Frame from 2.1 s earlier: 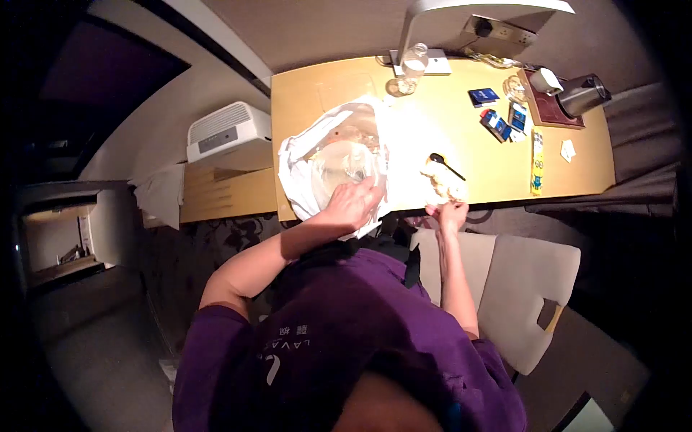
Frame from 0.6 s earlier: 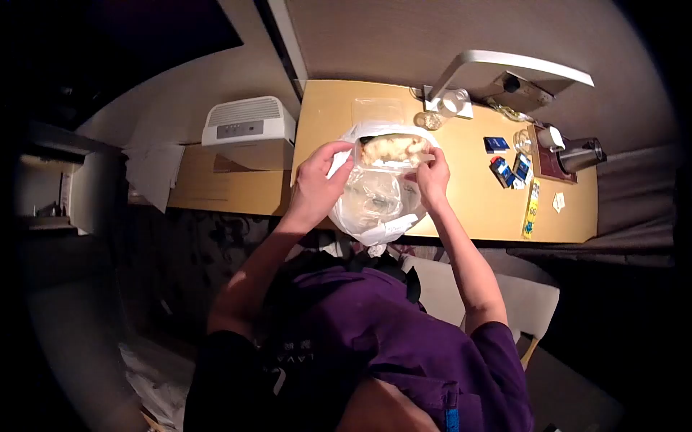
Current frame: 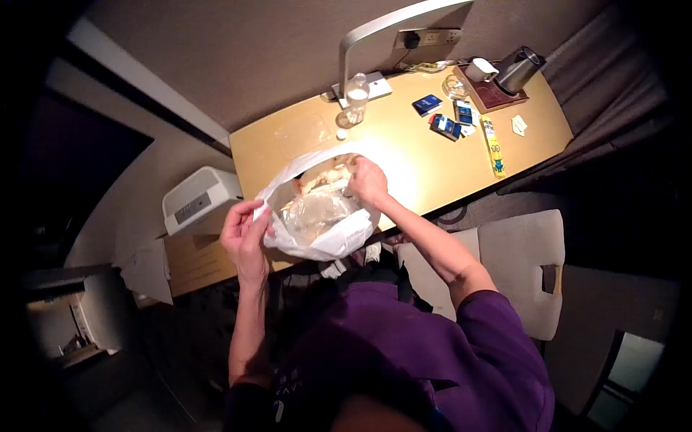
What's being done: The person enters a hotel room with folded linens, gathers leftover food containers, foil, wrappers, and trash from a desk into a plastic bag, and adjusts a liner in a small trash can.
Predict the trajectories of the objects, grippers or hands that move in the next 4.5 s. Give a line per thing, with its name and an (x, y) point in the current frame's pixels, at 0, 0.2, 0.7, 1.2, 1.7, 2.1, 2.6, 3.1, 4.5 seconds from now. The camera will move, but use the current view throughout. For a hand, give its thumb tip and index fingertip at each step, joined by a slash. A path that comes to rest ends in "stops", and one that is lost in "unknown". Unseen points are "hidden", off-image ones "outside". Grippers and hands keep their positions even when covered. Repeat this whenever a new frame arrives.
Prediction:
white plastic bag: (319, 205) (320, 205) (320, 205) (320, 205) (320, 205) (318, 204) (324, 205) (322, 219) (322, 219)
clear plastic lid: (303, 132) (303, 132) (307, 132) (272, 104) (347, 188) (313, 205) hidden hidden hidden
dark blue cigarette pack: (427, 105) (427, 105) (427, 105) (427, 105) (427, 105) (427, 105) (427, 105) (430, 104) (407, 86)
open blue cigarette pack: (446, 127) (446, 127) (446, 127) (446, 127) (446, 127) (446, 127) (446, 127) (430, 144) (435, 152)
yellow cartoon snack wrapper: (493, 146) (493, 146) (493, 146) (493, 146) (493, 146) (493, 146) (493, 146) (493, 146) (526, 124)
left hand: (264, 212)/(257, 195) (251, 183)/(250, 178) (284, 149)/(281, 154) (246, 132)/(244, 134) (289, 198)/(281, 184) (265, 204)/(259, 184) (284, 186)/(280, 159) (441, 108)/(438, 100) (424, 91)/(420, 87)
right hand: (355, 176)/(354, 164) (356, 180)/(357, 168) (357, 180)/(360, 170) (374, 168)/(373, 154) (403, 191)/(401, 178) (338, 186)/(339, 182) (402, 171)/(405, 163) (444, 147)/(449, 134) (522, 131)/(524, 128)

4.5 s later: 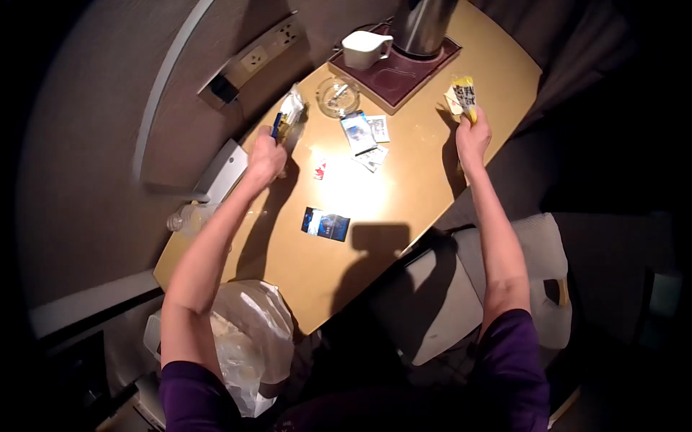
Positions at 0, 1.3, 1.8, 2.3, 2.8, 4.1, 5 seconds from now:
dark blue cigarette pack: (279, 127) (294, 189) (328, 216) (266, 233) (148, 390) (186, 366) (186, 366)
open blue cigarette pack: (325, 225) (325, 225) (325, 225) (277, 233) (142, 385) hidden hidden
blue cigarette pack: (358, 133) (358, 133) (358, 133) (358, 133) (329, 139) (218, 372) (213, 338)
yellow cartoon snack wrapper: (466, 103) (420, 134) (390, 147) (424, 153) (335, 139) (228, 404) (218, 376)
silver and yellow foil wrapper: (290, 110) (314, 182) (352, 225) (267, 219) (120, 364) (183, 378) hidden
small white sachet: (372, 159) (372, 159) (368, 159) (406, 159) hidden hidden hidden
left hand: (279, 145)/(276, 139) (307, 206)/(297, 192) (322, 249)/(315, 214) (276, 260)/(258, 230) (163, 401)/(159, 386) (212, 405)/(191, 382) (193, 404)/(165, 397)
right hand: (463, 118)/(464, 110) (403, 137)/(413, 140) (379, 156)/(396, 147) (407, 159)/(418, 150) (340, 147)/(354, 136) (234, 391)/(193, 380) (231, 381)/(218, 365)

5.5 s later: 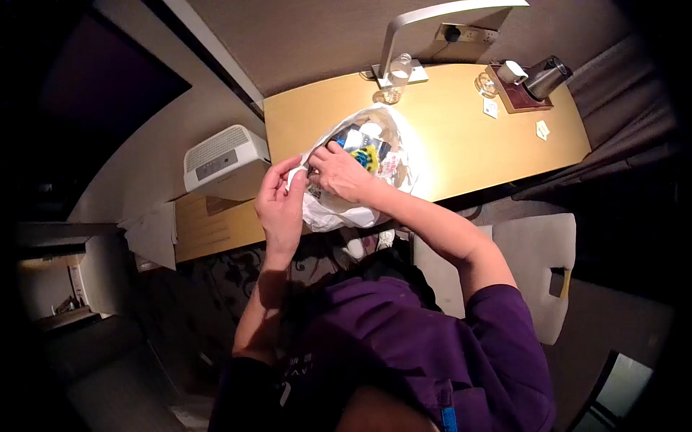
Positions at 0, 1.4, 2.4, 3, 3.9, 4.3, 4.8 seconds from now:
white plastic bag: (357, 170) (381, 207) (344, 336) (347, 317) (355, 310) stops
yellow cartoon snack wrapper: (364, 160) (357, 215) hidden hidden hidden hidden hidden
small red wrapper scrap: hidden hidden (363, 219) (379, 194) (364, 189) hidden hidden
left hand: (302, 173)/(299, 158) (321, 206)/(339, 169) (341, 392)/(354, 382) (372, 191)/(375, 187) (361, 191)/(360, 187) (349, 330)/(356, 330) (346, 321)/(349, 322)
right hand: (320, 185)/(318, 180) (465, 227)/(464, 195) (350, 381)/(358, 373) (347, 353)/(351, 350) (357, 339)/(363, 336) (354, 339)/(358, 336) (348, 338)/(352, 337)

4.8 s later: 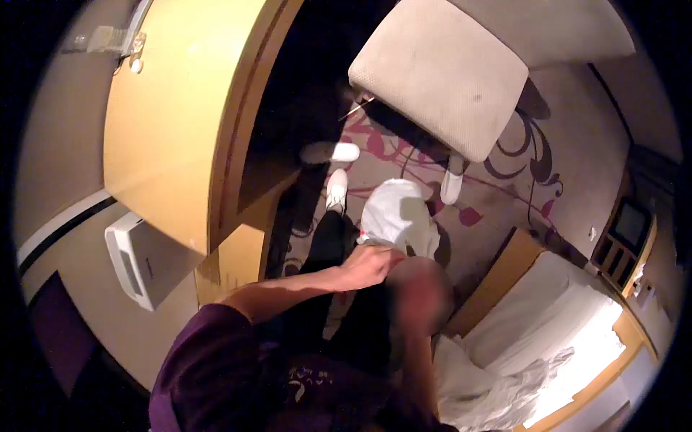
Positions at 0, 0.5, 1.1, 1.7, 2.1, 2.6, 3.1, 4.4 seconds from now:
white plastic bag: (398, 219) (403, 233) (426, 237) (550, 326) (624, 279) hidden hidden hidden
wooden chopstick: (355, 109) (359, 112) (433, 179) (542, 321) (643, 269) (676, 198) hidden hidden
left hand: (386, 261)/(392, 258) (348, 128)/(348, 122) (362, 166)/(362, 162) (524, 306)/(530, 303) (642, 262)/(642, 260) (672, 195)/(670, 191) unknown
right hand: (409, 279)/(414, 271) (403, 286)/(405, 283) (422, 289)/(422, 285) (541, 339)/(543, 333) (622, 292)/(627, 283) unknown

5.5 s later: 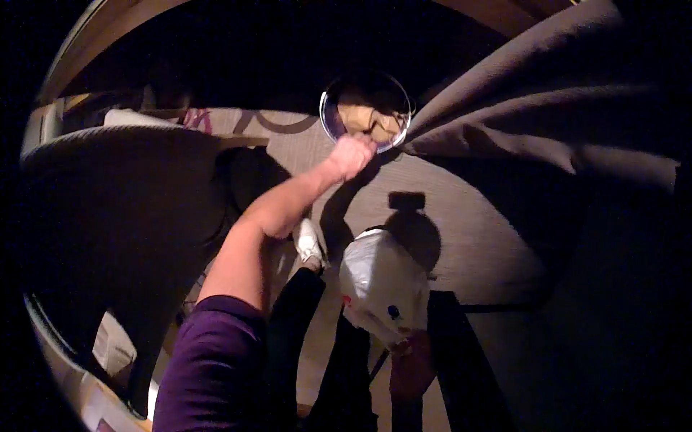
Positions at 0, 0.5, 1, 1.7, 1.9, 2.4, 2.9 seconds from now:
white plastic bag: (384, 286) (389, 277) (403, 290) (398, 295) (398, 294) (406, 296) (394, 292)
small round trash can with liner: (365, 112) (339, 193) stops
brown paper bag: (368, 119) (344, 185) (348, 191) (344, 191) (340, 187) (339, 213) (347, 195)
left hand: (363, 155)/(363, 152) (345, 213)/(348, 188) (328, 203)/(330, 193) (333, 193)/(338, 185) (318, 166)/(320, 162) (366, 277)/(374, 268) (340, 216)/(349, 182)
right hand: (416, 344)/(409, 331) (415, 343)/(413, 327) (437, 350)/(434, 336) (422, 356)/(423, 345) (421, 355)/(422, 345) (424, 359)/(425, 347) (427, 355)/(422, 345)

